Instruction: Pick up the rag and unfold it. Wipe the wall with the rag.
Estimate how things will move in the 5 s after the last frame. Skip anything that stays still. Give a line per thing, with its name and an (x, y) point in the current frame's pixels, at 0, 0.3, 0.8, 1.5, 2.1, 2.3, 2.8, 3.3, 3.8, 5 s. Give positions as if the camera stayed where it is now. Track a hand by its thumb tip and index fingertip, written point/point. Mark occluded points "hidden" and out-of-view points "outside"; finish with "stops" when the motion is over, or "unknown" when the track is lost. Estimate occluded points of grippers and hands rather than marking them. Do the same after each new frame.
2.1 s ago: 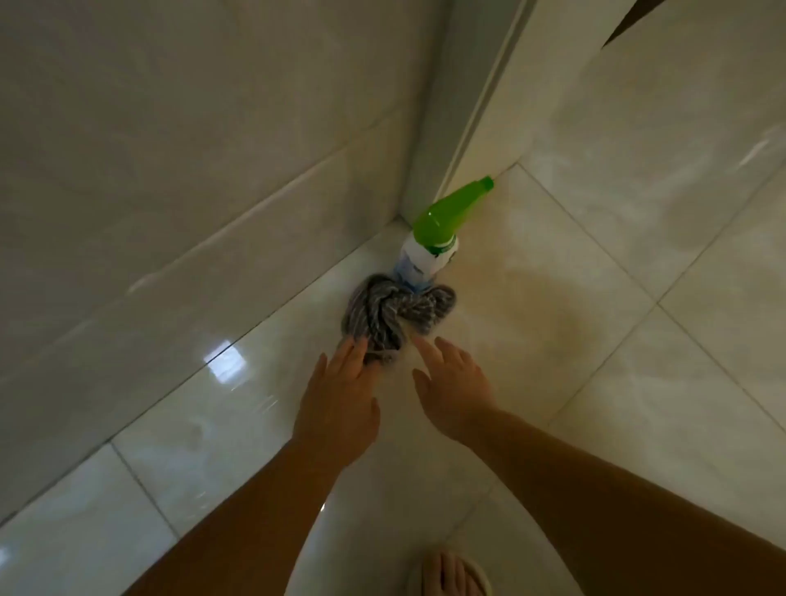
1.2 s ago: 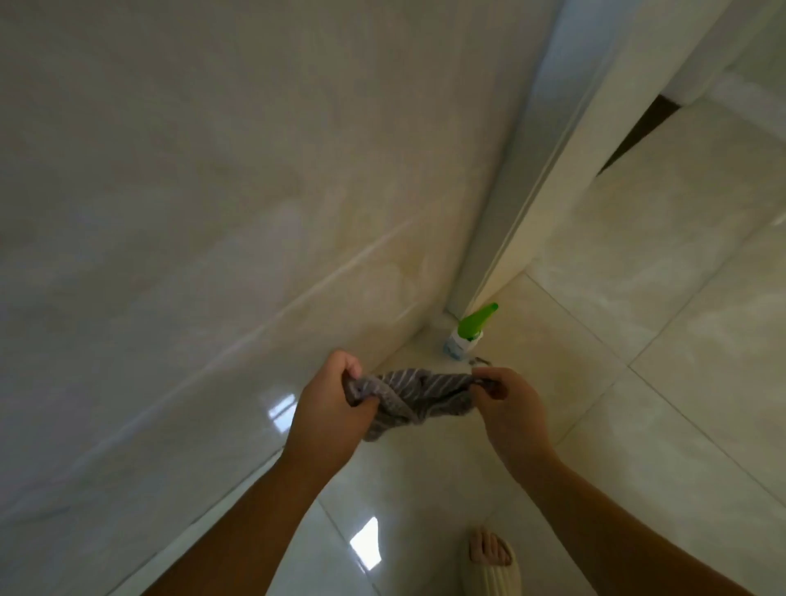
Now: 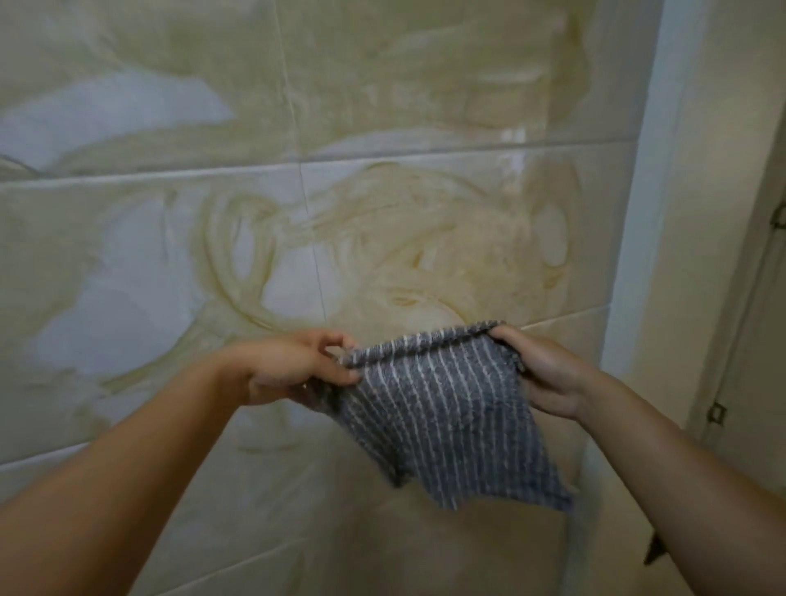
gray striped rag: (448, 412) (412, 388) (411, 335) (392, 298) (392, 195) (392, 160) (376, 54) (368, 94) (437, 99) (366, 31)
left hand: (361, 379)/(366, 353) (324, 285)/(330, 243) (271, 248)/(279, 214) (271, 230)/(284, 216) (281, 124)/(288, 122) (287, 58)/(284, 46) outside outside (432, 65)/(386, 52) outside
right hand: (479, 334)/(466, 343) (475, 340)/(469, 292) (447, 261)/(462, 237) (479, 220)/(487, 206) (496, 136)/(490, 134) (500, 81)/(499, 81) outside outside outside outside

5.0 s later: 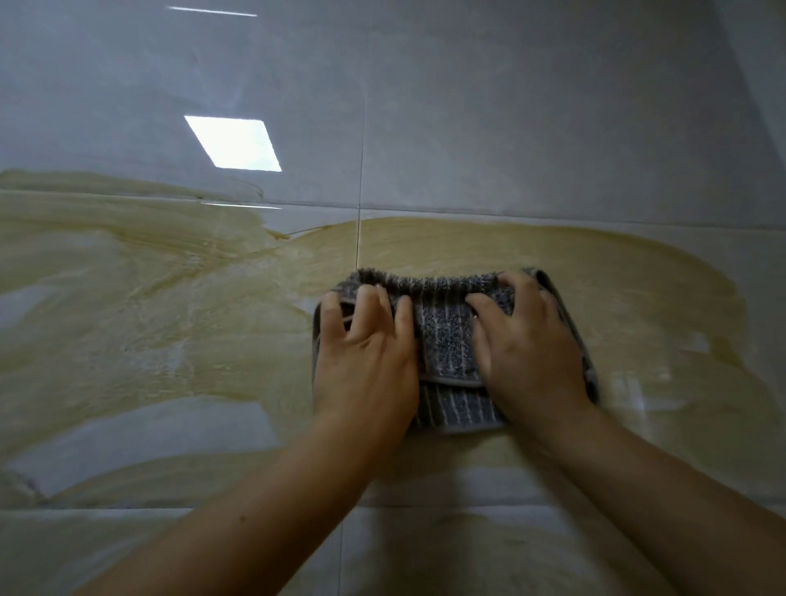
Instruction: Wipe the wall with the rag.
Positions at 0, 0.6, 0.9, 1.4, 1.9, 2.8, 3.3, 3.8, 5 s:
gray striped rag: (450, 350) (444, 344) (440, 270) (441, 299) (462, 276) (598, 303) (658, 321) (717, 323) (710, 394)
left hand: (405, 332)/(397, 277) (425, 325)/(402, 293) (426, 257)/(416, 204) (427, 286)/(411, 224) (456, 265)/(432, 208) (600, 306)/(570, 249) (664, 321)/(633, 263) (726, 321)/(696, 268) (701, 395)/(676, 332)
right hand: (488, 320)/(484, 291) (464, 337)/(464, 282) (447, 274)/(463, 216) (455, 293)/(461, 234) (486, 280)/(481, 225) (619, 304)/(617, 250) (678, 320)/(675, 269) (732, 320)/(729, 272) (724, 392)/(722, 343)

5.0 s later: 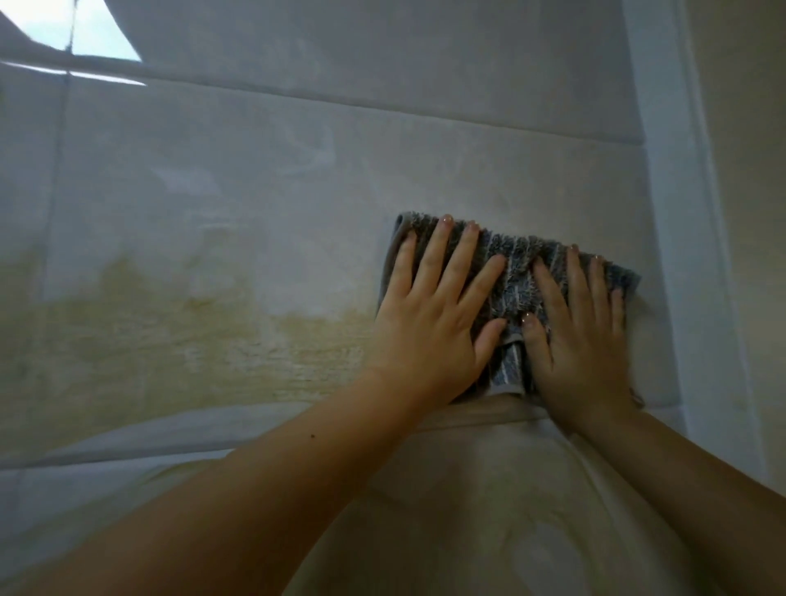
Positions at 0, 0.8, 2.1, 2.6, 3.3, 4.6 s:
gray striped rag: (511, 313) (183, 276) (489, 351) (568, 344) (261, 349) outside
left hand: (494, 315)/(485, 248) (141, 282)/(133, 197) (477, 357)/(458, 281) (550, 352)/(536, 282) (216, 359)/(216, 278) outside
right hand: (525, 312)/(535, 261) (204, 276)/(224, 204) (509, 357)/(513, 296) (583, 346)/(593, 292) (279, 352)/(304, 280) outside

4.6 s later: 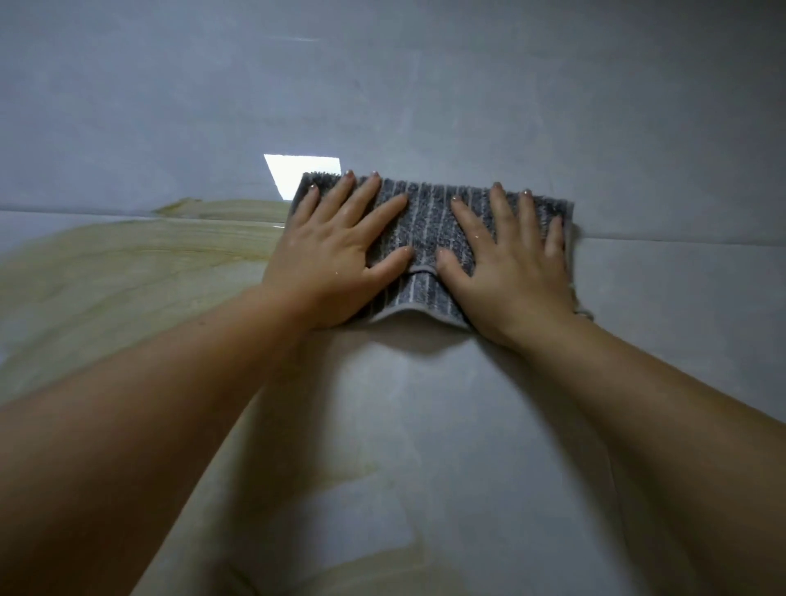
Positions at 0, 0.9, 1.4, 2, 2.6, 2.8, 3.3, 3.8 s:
gray striped rag: (427, 252) (310, 241) (279, 259) (174, 291) (71, 270) (37, 318) (52, 293) (76, 343)
left hand: (408, 250)/(401, 191) (276, 235)/(284, 172) (237, 245)/(245, 182) (126, 282)/(145, 215) (17, 274)/(34, 213) outside outside/(17, 224) (39, 332)/(50, 264)
right hand: (441, 247)/(459, 194) (318, 235)/(347, 182) (268, 244)/(313, 195) (156, 274)/(212, 213) (62, 267)/(95, 209) (28, 316)/(71, 251) (30, 285)/(84, 223) (75, 347)/(116, 270)

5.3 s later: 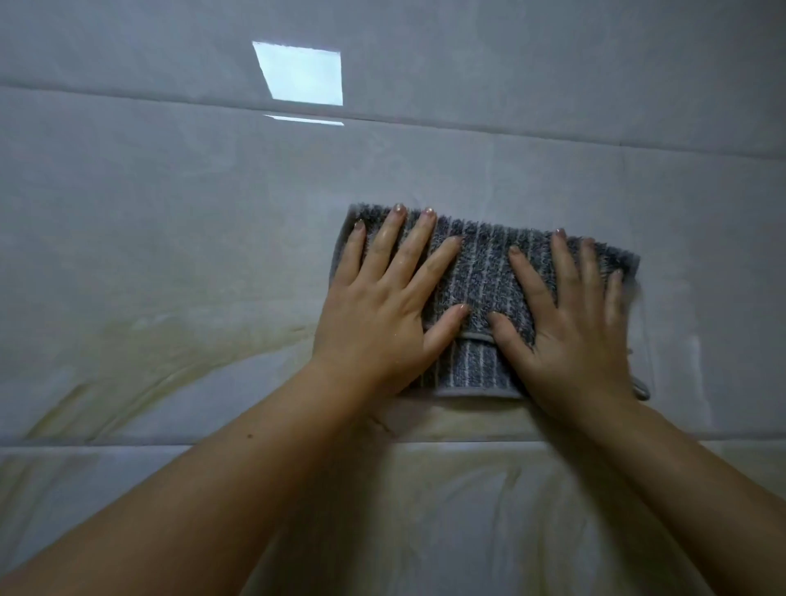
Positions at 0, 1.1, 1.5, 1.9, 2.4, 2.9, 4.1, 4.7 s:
gray striped rag: (481, 307) (387, 355) (539, 351) (434, 312) (174, 314) (180, 250) (79, 459) (55, 554)
left hand: (455, 302)/(443, 236) (374, 349)/(348, 276) (515, 348)/(492, 275) (393, 306)/(384, 237) (122, 313)/(112, 237) (123, 238)/(121, 168) (45, 459)/(45, 374) (16, 548)/(23, 453)
right hand: (498, 314)/(517, 250) (416, 364)/(426, 294) (553, 359)/(563, 296) (436, 318)/(459, 254) (170, 320)/(205, 245) (168, 248)/(205, 182) (93, 464)/(109, 377) (80, 544)/(110, 452)

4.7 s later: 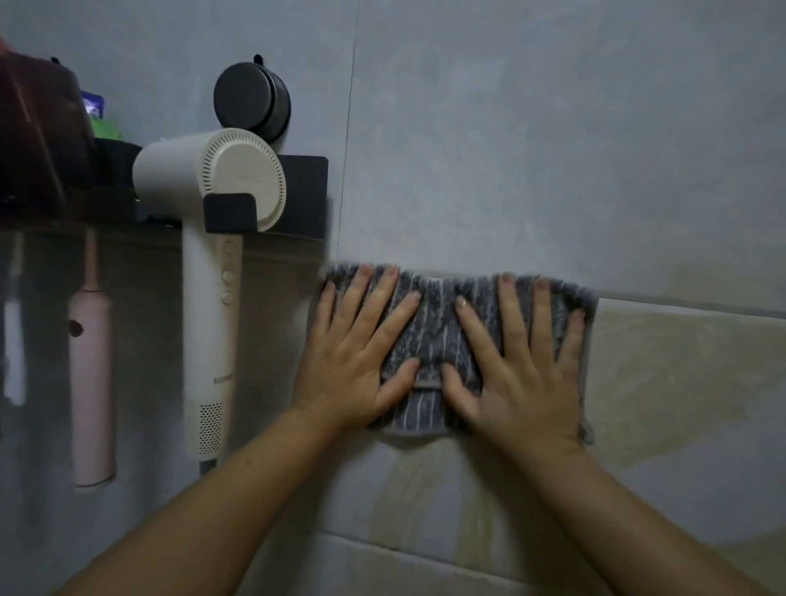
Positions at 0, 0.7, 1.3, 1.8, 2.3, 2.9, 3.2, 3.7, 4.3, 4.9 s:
gray striped rag: (442, 353) (478, 336) (374, 369) (407, 386) (399, 489) (545, 380) (549, 404) (669, 438) outside outside
left hand: (414, 344)/(407, 281) (456, 316)/(444, 250) (347, 355)/(330, 293) (372, 387)/(360, 326) (379, 479)/(371, 421) (514, 373)/(509, 306) (531, 383)/(536, 314) (635, 421)/(645, 350) (766, 421)/outside outside
right hand: (452, 350)/(470, 289) (489, 349)/(520, 286) (383, 382)/(392, 319) (410, 391)/(435, 333) (407, 505)/(410, 449) (562, 387)/(592, 332) (561, 407)/(574, 349) (665, 449)/(680, 386) outside outside

